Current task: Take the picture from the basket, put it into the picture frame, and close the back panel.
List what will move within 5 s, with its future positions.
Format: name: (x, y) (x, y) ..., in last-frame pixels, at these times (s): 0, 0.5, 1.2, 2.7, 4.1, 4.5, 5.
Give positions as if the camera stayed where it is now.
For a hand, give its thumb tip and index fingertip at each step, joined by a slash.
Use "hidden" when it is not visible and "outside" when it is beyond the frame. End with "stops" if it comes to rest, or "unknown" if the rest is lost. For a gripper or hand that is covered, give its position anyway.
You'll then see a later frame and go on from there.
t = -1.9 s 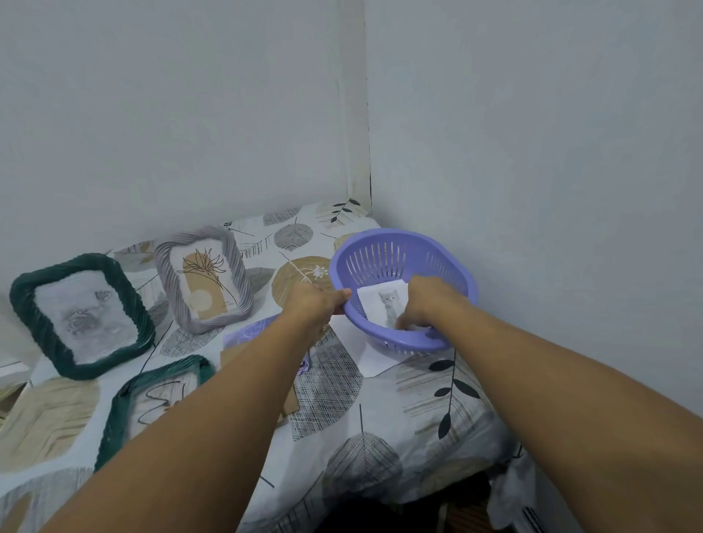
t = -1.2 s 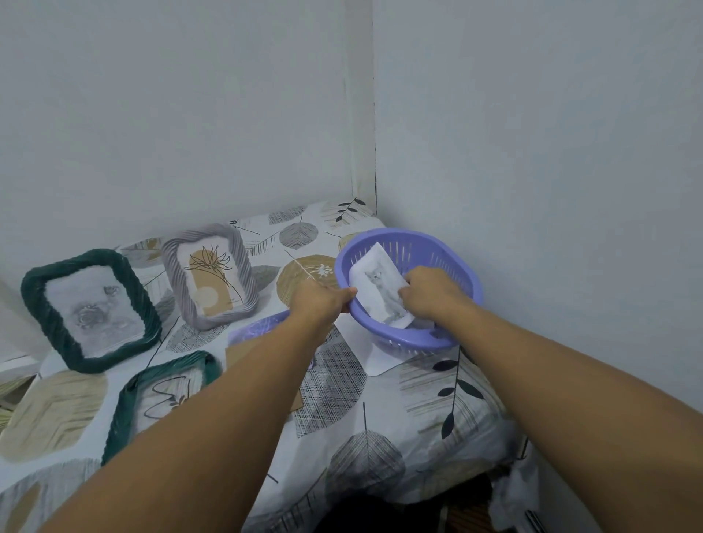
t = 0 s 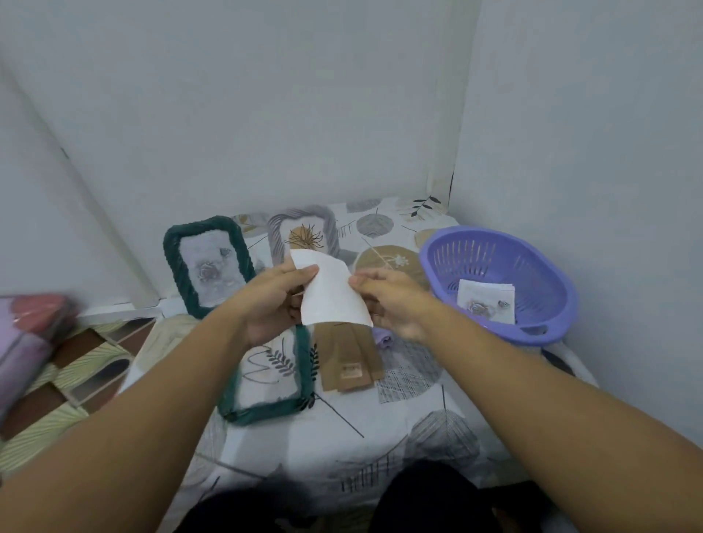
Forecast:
white paper picture with grey print: (328, 290) (227, 362) (228, 371) (237, 371) (231, 384) (231, 384) hidden
brown cardboard back panel: (348, 355) (348, 355) (348, 355) (348, 355) (314, 329) (263, 334) (256, 357)
left hand: (318, 272)/(329, 273) (239, 338)/(228, 348) (241, 349)/(231, 358) (245, 352)/(235, 349) (225, 345)/(218, 356) (242, 322)/(242, 336) (230, 350)/(226, 358)
right hand: (350, 282)/(351, 279) (280, 340)/(290, 341) (285, 348)/(298, 341) (282, 351)/(290, 334) (304, 325)/(338, 303) (242, 322)/(287, 303) (282, 341)/(278, 333)

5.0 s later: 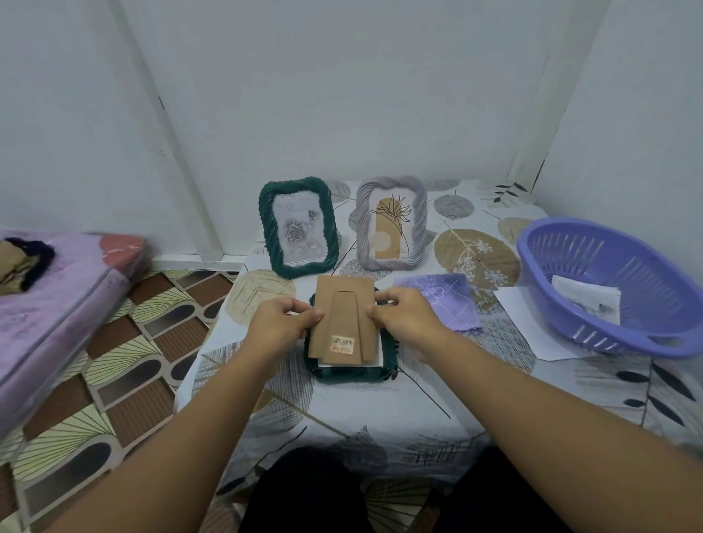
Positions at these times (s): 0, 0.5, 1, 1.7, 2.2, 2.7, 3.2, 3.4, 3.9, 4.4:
brown cardboard back panel: (344, 320) (350, 327) (351, 329) stops
left hand: (321, 310)/(316, 317) (329, 314)/(321, 320) (330, 318)/(319, 326) (334, 322)/(323, 314) (329, 313)/(319, 312) (330, 312)/(317, 300) (333, 309)/(318, 291) stops
right hand: (370, 309)/(366, 301) (376, 312)/(371, 314) (375, 314)/(376, 321) (372, 317)/(375, 306) (370, 318)/(382, 295) stops

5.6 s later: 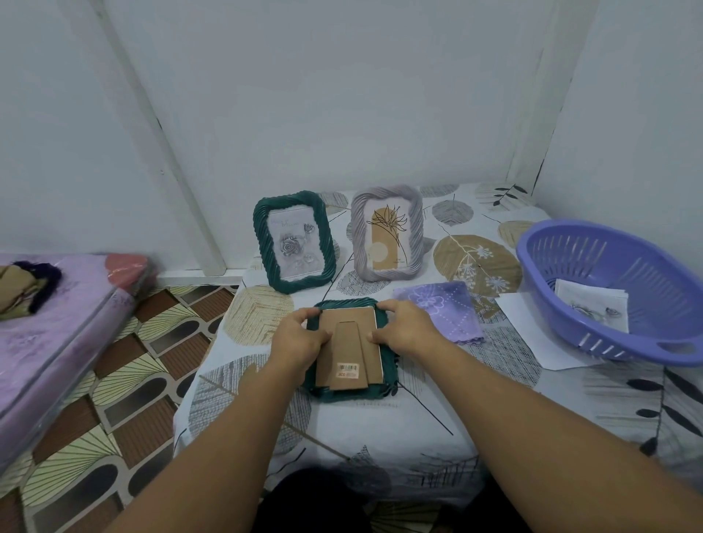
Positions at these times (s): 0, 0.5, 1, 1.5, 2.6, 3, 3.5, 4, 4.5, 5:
left hand: (330, 326)/(322, 307) (330, 327)/(323, 320) (330, 327)/(324, 321) (330, 327)/(324, 321) (318, 388)/(319, 385) (321, 391)/(318, 388) (321, 387)/(321, 385) (316, 384)/(320, 383) (319, 381)/(309, 347) (341, 360)/(340, 351)
right hand: (367, 334)/(378, 303) (366, 334)/(379, 306) (372, 335)/(374, 308) (371, 335)/(373, 305) (337, 368)/(341, 340) (337, 368)/(341, 341) stops

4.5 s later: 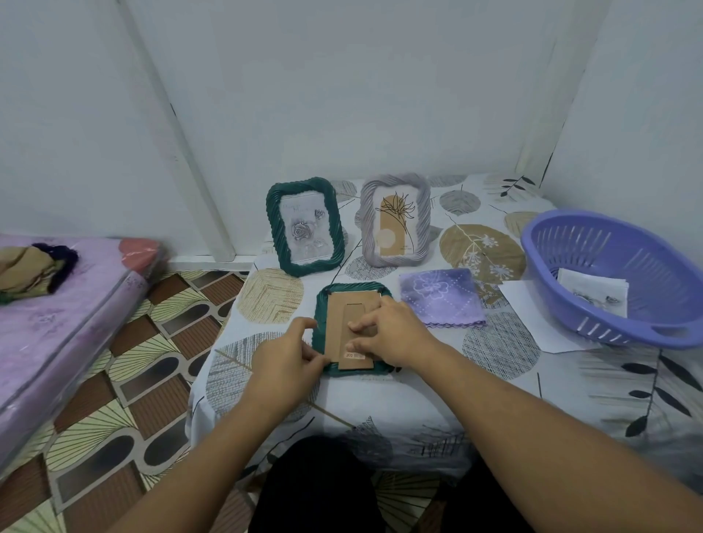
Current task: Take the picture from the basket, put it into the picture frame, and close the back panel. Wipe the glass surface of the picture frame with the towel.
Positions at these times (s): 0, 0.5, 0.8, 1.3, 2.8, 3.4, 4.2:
green twisted-rim picture frame: (354, 329) (354, 329) (354, 329) (354, 329) (356, 329) (344, 289) (363, 310)
brown cardboard back panel: (353, 329) (353, 329) (353, 329) (353, 329) (356, 327) (351, 292) hidden
left hand: (328, 357)/(319, 326) (349, 338)/(349, 330) (357, 350)/(350, 335) (355, 349)/(350, 337) (319, 333)/(316, 339) (337, 293)/(344, 273) (319, 295)/(323, 302)
right hand: (345, 346)/(349, 325) (344, 344)/(347, 326) (371, 337)/(364, 330) (380, 366)/(379, 351) (375, 323)/(391, 342) (355, 250)/(347, 268) (398, 295)/(383, 282)

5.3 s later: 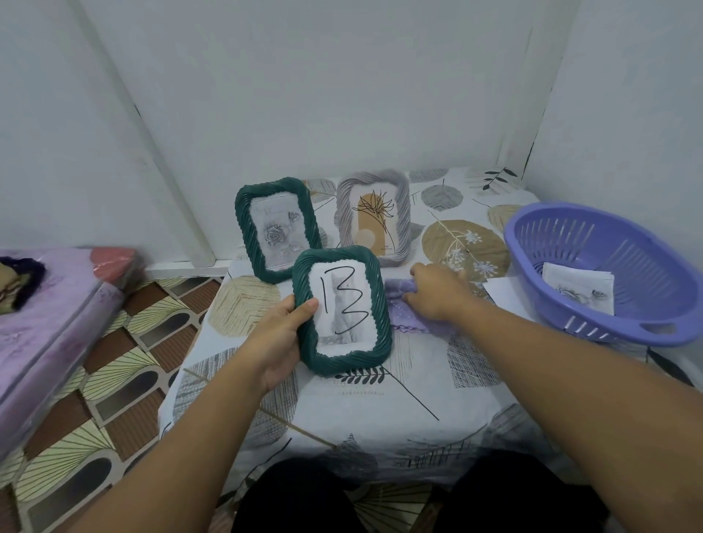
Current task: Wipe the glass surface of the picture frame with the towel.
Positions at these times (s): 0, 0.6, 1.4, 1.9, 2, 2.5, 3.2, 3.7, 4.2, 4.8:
white paper picture with grey print: (343, 308) (340, 310) (329, 318) (326, 280) (326, 280) (331, 341) (318, 282) (321, 286) stops
small purple towel: (406, 307) (400, 284) (336, 296) (322, 313) (322, 314) (310, 302) (310, 317) (311, 324) (318, 336) (317, 326)
left hand: (316, 305)/(327, 297) (314, 307)/(325, 299) (312, 310)/(322, 301) (321, 321)/(326, 298) (323, 320)/(327, 297) (315, 323)/(323, 300) stops
right hand: (405, 289)/(414, 285) (404, 253)/(408, 271) (348, 291)/(346, 280) (345, 317)/(323, 296) (343, 324)/(323, 299) (336, 303)/(322, 288) (335, 321)/(321, 302) (336, 329)/(322, 309) (345, 349)/(329, 326) (341, 333)/(325, 311)

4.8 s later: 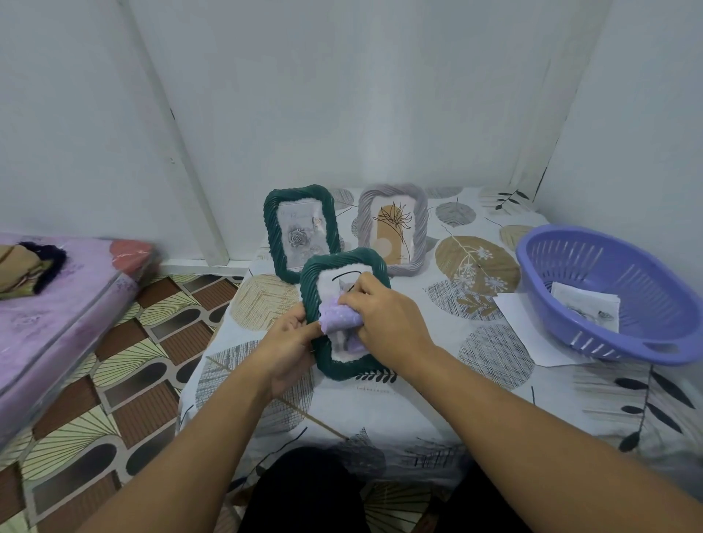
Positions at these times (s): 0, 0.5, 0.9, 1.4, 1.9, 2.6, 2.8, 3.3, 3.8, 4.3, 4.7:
white paper picture with grey print: (343, 289) (346, 296) (345, 296) (343, 294) (341, 318) (343, 335) (345, 342) (345, 334) (344, 330) (345, 334) (344, 344)
small purple towel: (342, 321) (340, 339) (341, 340) (344, 328) (355, 291) (336, 297) (334, 295) (346, 289) (346, 285) (339, 287) (328, 299)
right hand: (359, 332)/(345, 311) (358, 353)/(345, 334) (356, 358)/(343, 335) (362, 333)/(341, 310) (371, 295)/(352, 272) (351, 306)/(337, 281) (350, 306)/(336, 282) (363, 293)/(345, 272) (361, 290)/(346, 274) (356, 293)/(339, 276) (348, 302)/(330, 284)

